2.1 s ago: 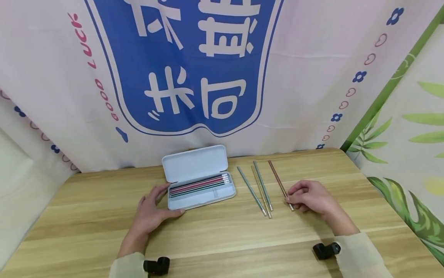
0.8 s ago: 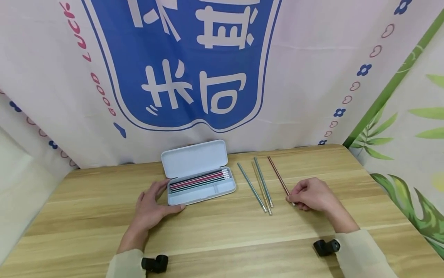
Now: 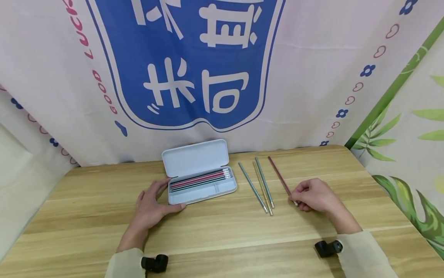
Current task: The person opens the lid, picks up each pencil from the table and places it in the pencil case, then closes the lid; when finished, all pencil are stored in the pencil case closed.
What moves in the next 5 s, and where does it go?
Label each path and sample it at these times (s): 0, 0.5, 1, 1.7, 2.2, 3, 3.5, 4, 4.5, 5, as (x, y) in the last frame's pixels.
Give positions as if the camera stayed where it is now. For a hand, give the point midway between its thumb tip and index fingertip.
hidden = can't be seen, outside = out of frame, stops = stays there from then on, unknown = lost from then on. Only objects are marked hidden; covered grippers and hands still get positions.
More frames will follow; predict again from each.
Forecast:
red pencil: (283, 181) (285, 166) (280, 160) (237, 163) (205, 175) (197, 181) stops
right hand: (286, 198) (287, 186) (282, 182) (252, 177) (227, 174) (216, 177) (215, 179) (215, 179) (218, 174) (239, 184)

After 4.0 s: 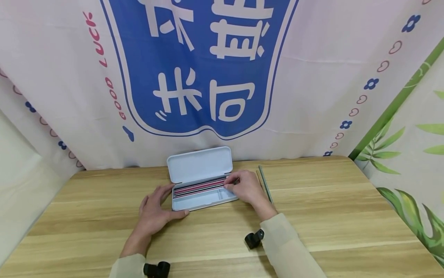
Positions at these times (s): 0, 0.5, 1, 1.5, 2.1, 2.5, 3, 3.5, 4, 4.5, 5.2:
teal pencil: (267, 190) (267, 190) (267, 190) (267, 190) (268, 192) (269, 192) (272, 192) (272, 192) (273, 192) (275, 187) (270, 174)
right hand: (219, 185) (222, 181) (243, 191) (267, 201) (267, 205) (268, 205) (273, 206) (274, 207) (275, 208) (278, 199) (275, 188)

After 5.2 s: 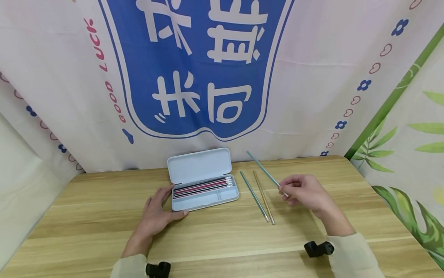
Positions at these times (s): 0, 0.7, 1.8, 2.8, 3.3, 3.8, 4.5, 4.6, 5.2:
teal pencil: (267, 174) (228, 179) (201, 190) stops
right hand: (272, 188) (244, 184) (215, 184) (238, 182) (258, 192) (265, 202) (263, 209) stops

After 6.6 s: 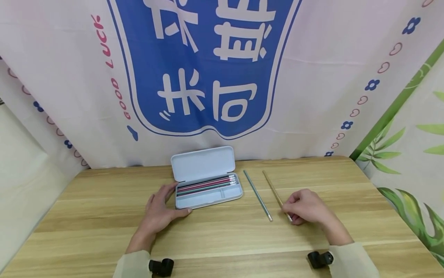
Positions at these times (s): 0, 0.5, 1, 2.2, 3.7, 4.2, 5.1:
yellow pencil: (277, 196) (279, 193) (280, 181) (233, 182) (205, 185) stops
right hand: (278, 210) (280, 206) (280, 197) (249, 182) (218, 180) (220, 178) (253, 186)

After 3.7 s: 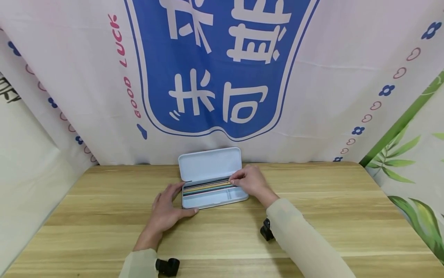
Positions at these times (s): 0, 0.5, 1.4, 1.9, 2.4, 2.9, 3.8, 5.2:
teal pencil: (265, 199) (265, 199) (265, 199) (265, 199) (265, 198) (265, 199) (264, 198) (270, 183)
right hand: (225, 181) (227, 179) (261, 189) (265, 201) (263, 208) (264, 212) (265, 212) (271, 198)

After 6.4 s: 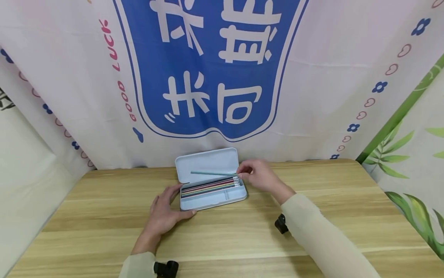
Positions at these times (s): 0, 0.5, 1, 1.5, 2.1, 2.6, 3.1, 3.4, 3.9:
light blue pencil case: (210, 181) (210, 180) (210, 180) hidden hidden (210, 181) (210, 183) (211, 191) (212, 191)
teal pencil: (217, 174) (209, 184) (209, 185) (209, 185) (209, 185) (209, 185) (209, 185) hidden hidden
right hand: (232, 175) (223, 179) (220, 181) (220, 180) (223, 176) (233, 161) (233, 159) (233, 170) (232, 185)

